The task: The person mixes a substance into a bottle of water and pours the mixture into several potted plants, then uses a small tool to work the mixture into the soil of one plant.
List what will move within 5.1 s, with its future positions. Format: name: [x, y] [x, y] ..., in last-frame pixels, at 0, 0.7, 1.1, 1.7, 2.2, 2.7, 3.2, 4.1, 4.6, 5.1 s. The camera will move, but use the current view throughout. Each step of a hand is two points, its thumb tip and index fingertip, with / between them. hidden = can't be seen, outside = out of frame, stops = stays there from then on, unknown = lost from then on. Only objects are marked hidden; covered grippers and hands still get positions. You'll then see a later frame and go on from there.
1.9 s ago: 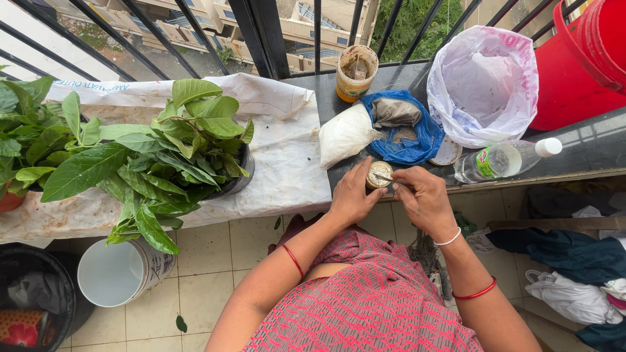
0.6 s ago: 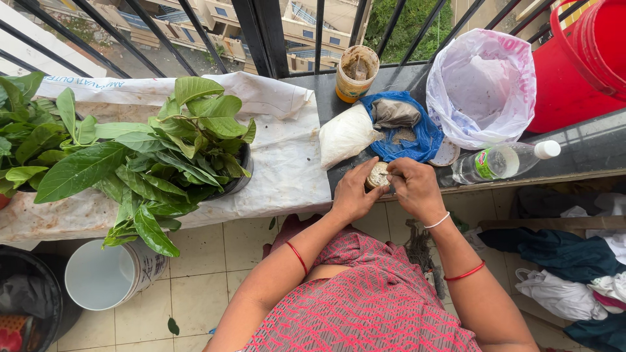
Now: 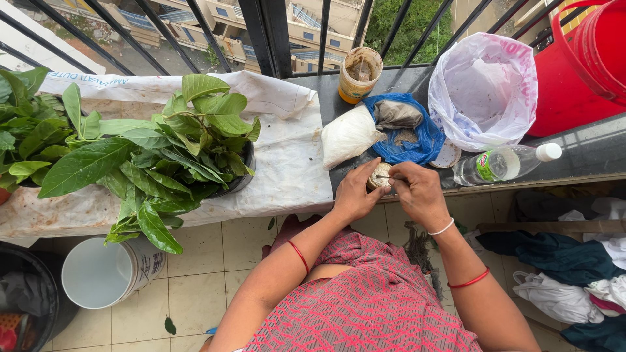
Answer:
right hand: [392, 179]/[392, 174] [399, 185]/[398, 177] [402, 179]/[401, 173] [399, 173]/[399, 168] [400, 182]/[398, 177] [384, 187]/[382, 184] [384, 184]/[385, 179] [380, 175]/[382, 172] [383, 180]/[383, 176] [386, 176]/[387, 172]

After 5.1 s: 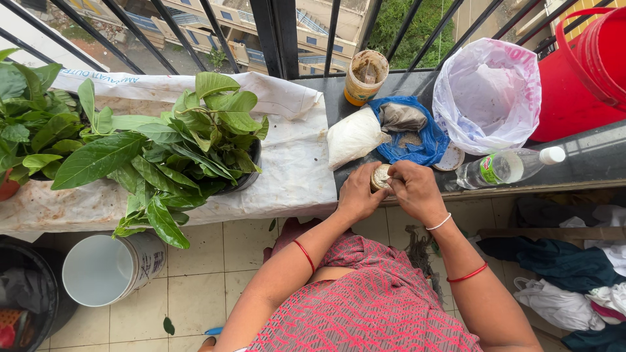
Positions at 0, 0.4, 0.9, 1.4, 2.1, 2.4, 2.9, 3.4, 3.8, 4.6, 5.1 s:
small metal spoon: hidden hidden hidden [408, 176] [407, 181] [405, 181] [404, 180] [403, 180] [403, 181] [403, 182] [377, 176]
small jar of whitish powder: [381, 177] [381, 181] [383, 179] [381, 175] [381, 176] [380, 176] [380, 176] [380, 177] [380, 177] [377, 182] [353, 195]
left hand: [388, 194]/[379, 165] [388, 191]/[378, 164] [388, 193]/[379, 167] [391, 187]/[368, 164] [390, 188]/[368, 157] [389, 188]/[368, 157] [388, 188]/[367, 159] [387, 188]/[370, 160] [387, 189]/[370, 161] [378, 197]/[362, 166] [341, 205]/[326, 178]
right hand: [389, 178]/[391, 174] [386, 183]/[388, 179] [392, 182]/[391, 174] [427, 173]/[426, 168] [424, 182]/[423, 178] [427, 181]/[425, 179] [424, 181]/[424, 178] [421, 180]/[421, 178] [426, 183]/[425, 181] [428, 183]/[426, 180] [406, 174]/[403, 171]

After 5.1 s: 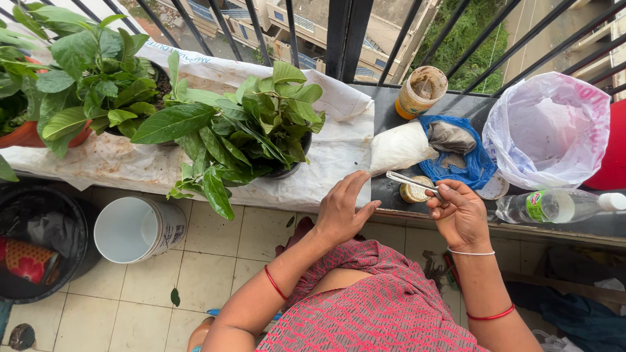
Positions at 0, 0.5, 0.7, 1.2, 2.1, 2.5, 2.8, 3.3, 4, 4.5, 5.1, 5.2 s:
small metal spoon: [415, 183] [395, 162] [387, 157] [352, 137] [331, 120] [321, 118] [312, 124] [312, 127] [313, 138] [309, 136] [314, 144] [316, 142]
left hand: [377, 204]/[366, 175] [351, 172]/[334, 140] [340, 161]/[322, 135] [294, 152]/[290, 121] [288, 147]/[281, 117] [285, 147]/[279, 117] [284, 148]/[279, 117] [286, 150]/[280, 118] stops
right hand: [446, 187]/[443, 183] [421, 163]/[418, 160] [412, 156]/[409, 153] [377, 133]/[374, 132] [347, 112]/[345, 109] [328, 112]/[329, 113] [316, 121]/[317, 122] [315, 127]/[317, 124] [317, 143]/[317, 141] [316, 142]/[316, 139] [329, 159]/[327, 153] [332, 162]/[330, 157]

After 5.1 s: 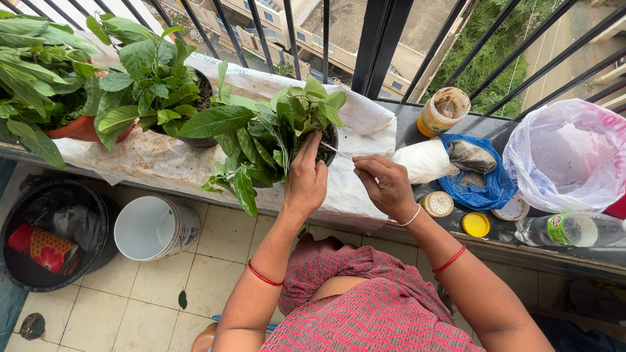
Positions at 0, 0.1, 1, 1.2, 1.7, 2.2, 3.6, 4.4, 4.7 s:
small metal spoon: [343, 155] [345, 155] [358, 162] [369, 167] [460, 200] [461, 215] [495, 196] [489, 195] [487, 194]
left hand: [318, 160]/[316, 132] [318, 160]/[316, 132] [326, 165]/[323, 137] [335, 169]/[333, 141] [396, 208]/[405, 179] [416, 216]/[427, 192] [435, 214]/[446, 187] stops
right hand: [357, 171]/[355, 165] [360, 174]/[358, 169] [379, 167]/[376, 162] [393, 174]/[389, 168] [483, 214]/[485, 205] [475, 222]/[477, 216] [504, 201]/[508, 197] [498, 198]/[501, 197] [502, 204]/[505, 202]

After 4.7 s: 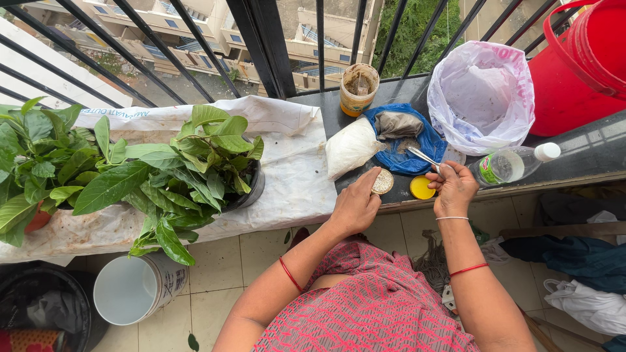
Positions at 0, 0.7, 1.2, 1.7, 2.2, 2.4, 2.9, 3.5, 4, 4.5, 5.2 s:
small metal spoon: [427, 158] [425, 157] [427, 160] [409, 160] [359, 159] [342, 158] [296, 159] [274, 162] [266, 166] [263, 173] [269, 176]
left hand: [374, 196]/[377, 167] [371, 197]/[373, 168] [370, 196]/[372, 166] [334, 187]/[330, 158] [294, 178]/[282, 151] [277, 180]/[265, 153] [249, 186]/[236, 157] [246, 191]/[231, 161] [245, 190]/[231, 161] [245, 191]/[233, 161] [247, 191]/[237, 162]
right hand: [443, 164]/[445, 161] [440, 160]/[443, 158] [446, 169]/[448, 165] [434, 168]/[434, 163] [388, 163]/[385, 156] [368, 161]/[365, 153] [319, 158]/[316, 151] [290, 160]/[289, 153] [279, 171]/[277, 165] [274, 180]/[270, 174] [280, 183]/[276, 177]

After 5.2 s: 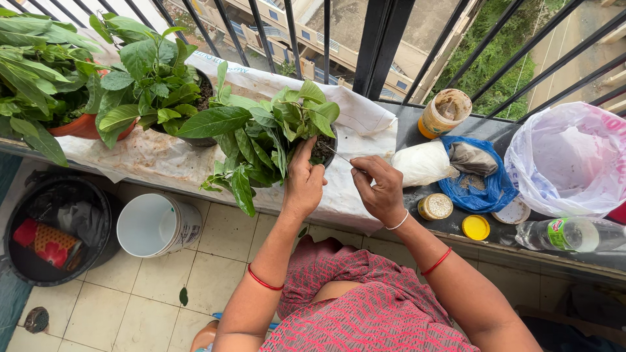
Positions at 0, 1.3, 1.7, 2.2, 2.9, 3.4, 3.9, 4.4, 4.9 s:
small metal spoon: [345, 159] [370, 160] [357, 163] [363, 175] stops
clear plastic bottle with green label: [571, 235] [571, 235] [571, 235] [571, 235] [571, 235] [573, 219] [571, 223] [428, 218] [321, 260]
left hand: [318, 167]/[317, 137] [365, 183]/[368, 162] [364, 189]/[365, 167] [385, 200]/[390, 173] [497, 242]/[503, 207] [529, 248]/[536, 208] [516, 239]/[509, 195] [421, 223]/[421, 191] [313, 243]/[324, 225]
right hand: [354, 169]/[353, 162] [380, 177]/[378, 169] [370, 192]/[365, 174] [386, 207]/[387, 185] [501, 231]/[522, 228] [525, 219]/[583, 222] [530, 223]/[567, 217] [433, 224]/[411, 193] [335, 238]/[318, 241]

